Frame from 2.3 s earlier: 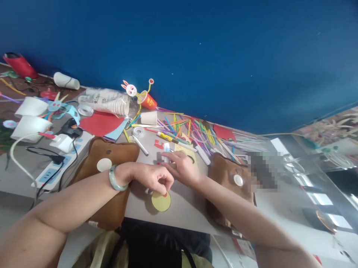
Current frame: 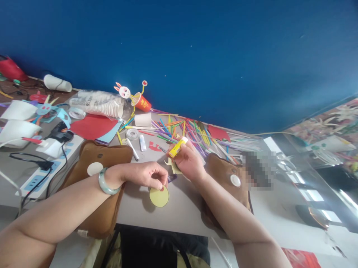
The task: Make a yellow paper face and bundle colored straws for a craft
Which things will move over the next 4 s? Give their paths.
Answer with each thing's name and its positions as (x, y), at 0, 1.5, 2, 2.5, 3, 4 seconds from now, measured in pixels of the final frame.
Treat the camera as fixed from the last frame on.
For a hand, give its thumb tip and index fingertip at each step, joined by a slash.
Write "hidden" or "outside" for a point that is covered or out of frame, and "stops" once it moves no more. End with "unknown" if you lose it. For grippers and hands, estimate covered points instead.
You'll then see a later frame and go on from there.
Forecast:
yellow glue stick: (177, 147) (185, 157) (182, 163) (180, 162) (185, 162) (181, 159)
right hand: (181, 143)/(178, 139) (187, 158)/(182, 154) (178, 168)/(175, 162) (178, 163)/(174, 167) (182, 162)/(182, 168) (184, 155)/(178, 157)

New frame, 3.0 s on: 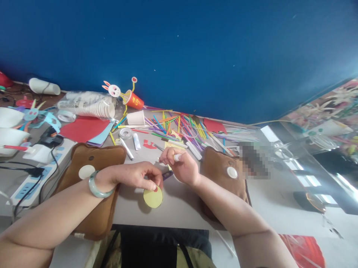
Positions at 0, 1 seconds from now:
right hand: (175, 158)/(175, 164) (175, 151)/(170, 153)

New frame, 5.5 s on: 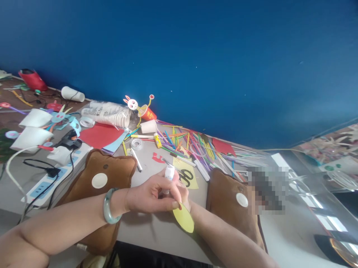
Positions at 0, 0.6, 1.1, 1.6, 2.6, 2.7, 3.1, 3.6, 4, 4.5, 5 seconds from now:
yellow paper circle: (183, 218) (174, 179) (173, 168) (168, 165) (170, 167) (170, 168) (170, 167) (160, 170) (157, 170) (159, 169) (161, 168)
white glue tube with blue label: hidden (160, 157) (167, 155) (190, 169) (182, 169) (186, 170) (186, 170) (182, 162) (175, 163) (171, 165) (170, 165)
left hand: (181, 206)/(177, 207) (172, 170)/(168, 175) (170, 162)/(166, 165) (168, 159)/(165, 164) (170, 163)/(167, 168) (170, 162)/(166, 167) (170, 160)/(167, 167) (160, 164)/(160, 169) (157, 164)/(158, 170) (154, 165)/(158, 162) (153, 171)/(160, 164)

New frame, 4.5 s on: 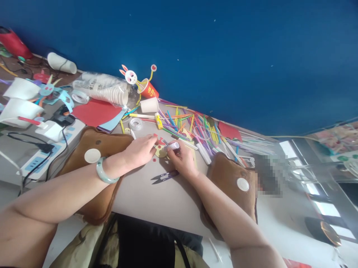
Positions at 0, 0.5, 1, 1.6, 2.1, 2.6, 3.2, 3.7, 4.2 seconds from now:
left hand: (154, 147)/(159, 144) (153, 153)/(160, 146) (156, 157)/(159, 157) (157, 164)/(154, 162) (158, 172)/(155, 161) (157, 174)/(154, 162) stops

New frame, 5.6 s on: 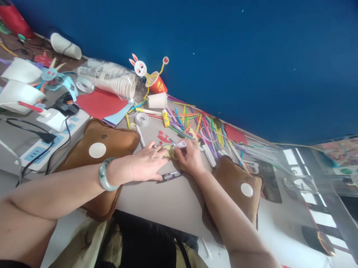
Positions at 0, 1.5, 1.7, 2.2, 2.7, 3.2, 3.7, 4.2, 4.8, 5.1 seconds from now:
yellow paper circle: (169, 152) (168, 141) (166, 131) (163, 127) (158, 118) (162, 119) (163, 121) (165, 126) (169, 134) (167, 138)
white glue tube with blue label: (180, 145) (195, 136) (192, 136) (183, 136) (172, 129) stops
left hand: (162, 176)/(163, 162) (169, 142)/(164, 140) (166, 132)/(162, 128) (164, 131)/(164, 124) (162, 122)/(158, 117) (162, 122)/(158, 116) (163, 124)/(159, 117) (166, 129)/(164, 123) (171, 135)/(168, 131) (170, 136)/(170, 134)
right hand: (176, 147)/(178, 147) (187, 138)/(194, 134) (186, 138)/(193, 134) (179, 138)/(182, 133) (167, 144)/(164, 142) (164, 141)/(161, 142) (165, 140)/(163, 143) (176, 136)/(180, 136) (184, 136)/(190, 132) (183, 137)/(188, 134)

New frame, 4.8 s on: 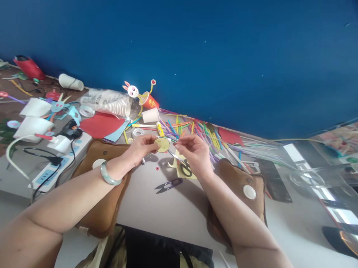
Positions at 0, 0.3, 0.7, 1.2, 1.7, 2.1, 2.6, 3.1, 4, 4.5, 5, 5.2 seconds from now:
yellow paper circle: (162, 144) (161, 148) (162, 149) (164, 152) (165, 154) (165, 156) (164, 157) (164, 157) (165, 156) (165, 155) (165, 151) (165, 151)
left hand: (164, 145)/(161, 142) (163, 147)/(164, 144) (164, 148)/(164, 145) (167, 151)/(163, 149) (169, 151)/(167, 154) (170, 150)/(168, 156) (167, 152)/(166, 154) (168, 148)/(165, 153) (171, 151)/(166, 154) (170, 150)/(164, 153) (167, 146)/(164, 149) (164, 145)/(164, 149)
right hand: (175, 145)/(180, 141) (174, 146)/(179, 142) (172, 147)/(177, 144) (173, 148)/(174, 147) (171, 149)/(170, 150) (169, 150)/(168, 151) (171, 152)/(164, 150) (170, 153)/(162, 150) (167, 150)/(170, 153) (167, 151)/(169, 153) (170, 150)/(171, 152) (172, 151)/(172, 153)

